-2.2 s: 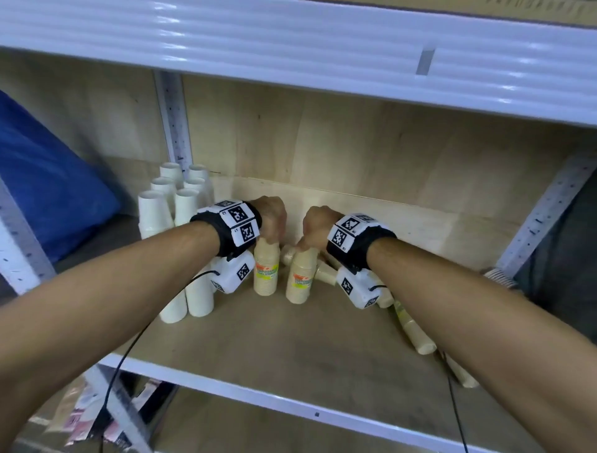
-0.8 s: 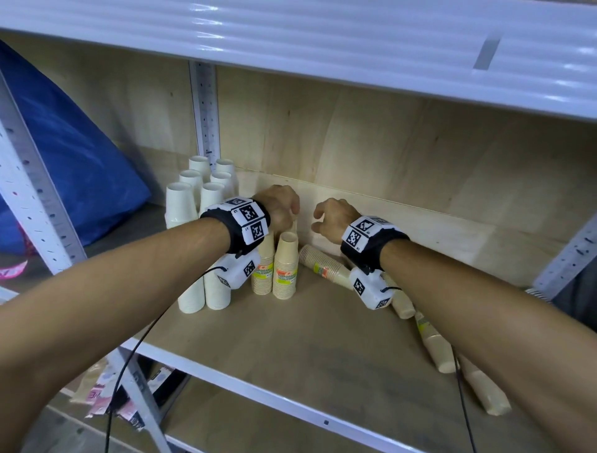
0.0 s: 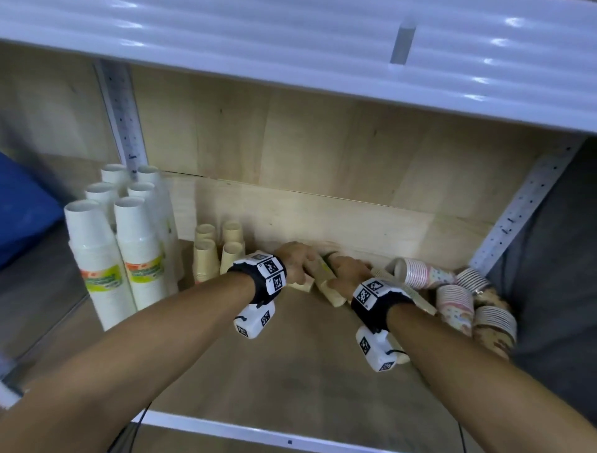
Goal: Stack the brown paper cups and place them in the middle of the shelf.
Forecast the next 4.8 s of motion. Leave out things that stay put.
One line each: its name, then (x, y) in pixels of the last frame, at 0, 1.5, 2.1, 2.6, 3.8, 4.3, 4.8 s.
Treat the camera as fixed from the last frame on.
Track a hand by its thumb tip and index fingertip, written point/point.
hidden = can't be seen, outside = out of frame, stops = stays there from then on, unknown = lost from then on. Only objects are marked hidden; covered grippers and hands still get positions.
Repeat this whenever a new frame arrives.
brown paper cup stack: (300, 281) (288, 262) (313, 262) (314, 278) stops
brown paper cup stack: hidden (322, 264) (336, 273) (333, 284) stops
left hand: (298, 278)/(309, 261) (301, 277)/(314, 264) (315, 251)/(314, 232) (319, 259)/(318, 241) (322, 253)/(321, 241) stops
right hand: (323, 279)/(328, 276) (328, 273)/(332, 272) (342, 247)/(338, 237) (331, 253)/(332, 238) (331, 260)/(337, 243) (329, 257)/(336, 239) (326, 256)/(337, 247)

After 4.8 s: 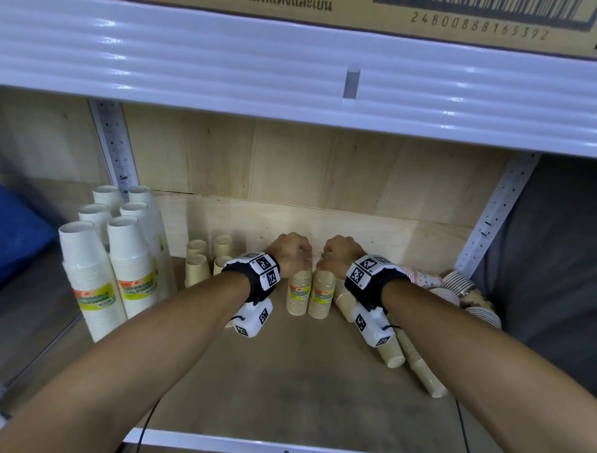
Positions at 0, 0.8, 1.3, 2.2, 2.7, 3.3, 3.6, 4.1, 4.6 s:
brown paper cup stack: (298, 290) (245, 333) (182, 338) (199, 290) stops
brown paper cup stack: (322, 292) (283, 319) (229, 320) (228, 288) stops
brown paper cup stack: (345, 304) (345, 304) (345, 304) (345, 304) (345, 304) (344, 293) (344, 291) (341, 293) (363, 287)
brown paper cup stack: (389, 347) (389, 347) (389, 347) (389, 347) (389, 347) (374, 318) (371, 315) (371, 315) (371, 307)
left hand: (311, 263)/(310, 252) (250, 285)/(259, 277) (195, 293)/(206, 284) (234, 254)/(242, 241) (326, 272)/(336, 256) (347, 311)/(356, 299) (347, 319)/(360, 302) (344, 317)/(356, 301) (361, 299)/(354, 285)
right hand: (315, 266)/(325, 257) (267, 294)/(282, 271) (221, 295)/(231, 280) (242, 264)/(262, 260) (349, 279)/(362, 275) (372, 330)/(381, 320) (374, 321)/(382, 331) (369, 345)/(382, 322) (383, 302)/(388, 299)

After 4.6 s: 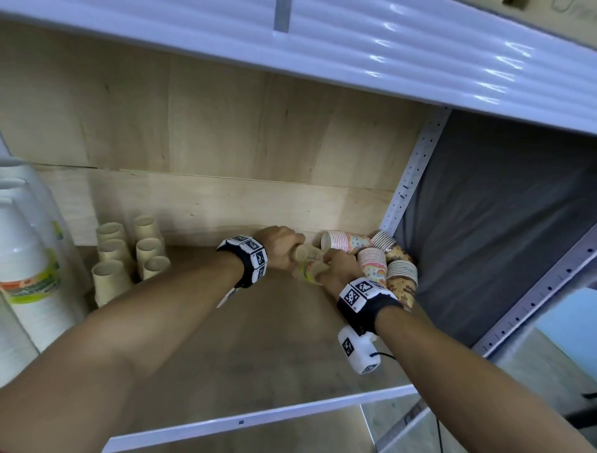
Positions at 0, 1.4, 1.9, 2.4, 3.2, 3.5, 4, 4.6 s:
brown paper cup stack: (304, 254) (282, 274) (281, 273) (282, 273) (284, 274) (280, 278) (211, 320) (98, 355)
brown paper cup stack: (312, 272) (306, 278) (305, 277) (307, 277) (311, 279) (309, 282) (258, 326) (153, 344)
left hand: (302, 267)/(295, 253) (298, 241)/(295, 234) (296, 242)/(296, 234) (293, 241)/(299, 234) (291, 246)/(298, 236) (287, 246)/(293, 239) (211, 272)/(217, 263) (91, 321)/(104, 304)
right hand: (322, 266)/(327, 263) (304, 248)/(311, 246) (302, 250)/(311, 246) (304, 243)/(315, 237) (305, 246)/(314, 241) (309, 245)/(311, 246) (246, 282)/(251, 274) (143, 314)/(149, 296)

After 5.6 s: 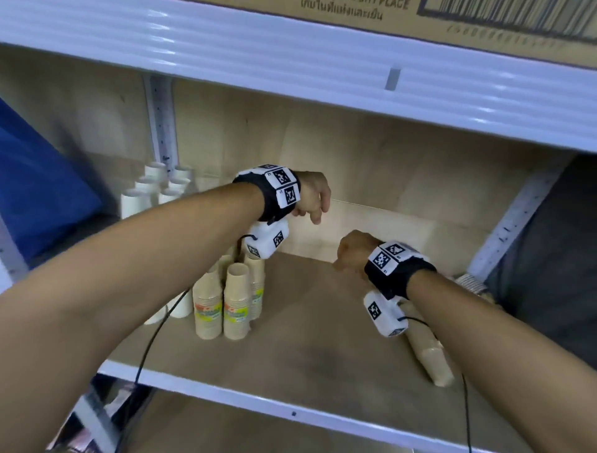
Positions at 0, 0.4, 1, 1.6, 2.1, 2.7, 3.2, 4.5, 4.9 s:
brown paper cup stack: hidden (396, 286) (412, 295) (411, 298) (391, 273) (374, 285) stops
brown paper cup stack: (427, 348) (427, 348) (424, 318) (427, 321) (428, 311) (412, 295) (408, 297) stops
left hand: (320, 222)/(325, 212) (387, 264)/(396, 251) (388, 296)/(404, 282) (391, 288)/(404, 275) (379, 290)/(387, 268) (374, 302)/(376, 273) (382, 280)/(384, 261) (392, 263)/(396, 255) (394, 263)/(395, 252)
right hand: (337, 268)/(345, 265) (412, 312)/(430, 312) (412, 348)/(429, 325) (416, 354)/(434, 321) (421, 323)/(432, 308) (403, 283)/(412, 266) (406, 271)/(409, 262) (405, 269)/(411, 263) (405, 269)/(413, 261)

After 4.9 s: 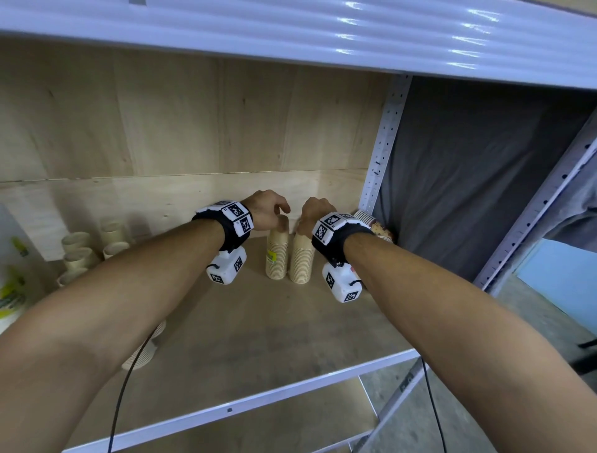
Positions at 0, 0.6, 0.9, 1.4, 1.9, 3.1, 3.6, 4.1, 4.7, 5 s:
brown paper cup stack: (277, 250) (276, 252) (277, 252) (277, 253) (277, 253) (278, 253) (265, 266) (194, 320) (77, 391) (73, 391)
brown paper cup stack: (301, 257) (301, 257) (300, 258) (299, 257) (301, 256) (300, 255) (297, 262) (233, 306) (134, 372) (126, 372)
left hand: (289, 224)/(289, 212) (287, 222)/(290, 214) (289, 227)/(288, 221) (288, 226)/(288, 219) (288, 227)/(288, 219) (288, 229)/(288, 222) (266, 234)/(266, 230) (185, 279)/(179, 273) (65, 349)/(63, 334) (49, 351)/(51, 333)
right hand: (302, 226)/(307, 216) (302, 227)/(306, 220) (300, 231)/(306, 220) (295, 228)/(305, 221) (299, 224)/(304, 221) (295, 224)/(300, 218) (289, 230)/(290, 231) (222, 270)/(218, 260) (115, 347)/(117, 328) (99, 355)/(102, 332)

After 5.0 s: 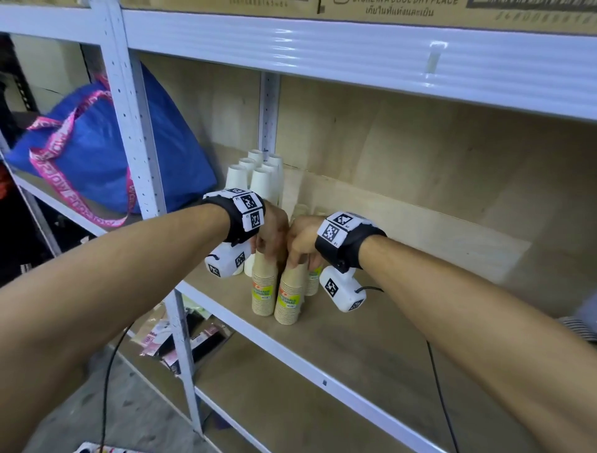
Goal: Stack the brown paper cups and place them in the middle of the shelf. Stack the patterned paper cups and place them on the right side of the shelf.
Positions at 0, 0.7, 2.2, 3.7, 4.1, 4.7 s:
pink patterned cup stack: hidden hidden (532, 346) (409, 287) (380, 278) (339, 266)
brown patterned cup stack: hidden hidden (580, 379) (461, 305) (391, 285) (373, 274)
left hand: (268, 254)/(271, 247) (341, 210)/(342, 202) (553, 388)/(517, 332) (428, 274)/(420, 264) unknown
right hand: (287, 270)/(293, 260) (340, 225)/(349, 222) (532, 381)/outside (470, 290)/(477, 280) (397, 268)/(399, 256) (377, 267)/(383, 244)

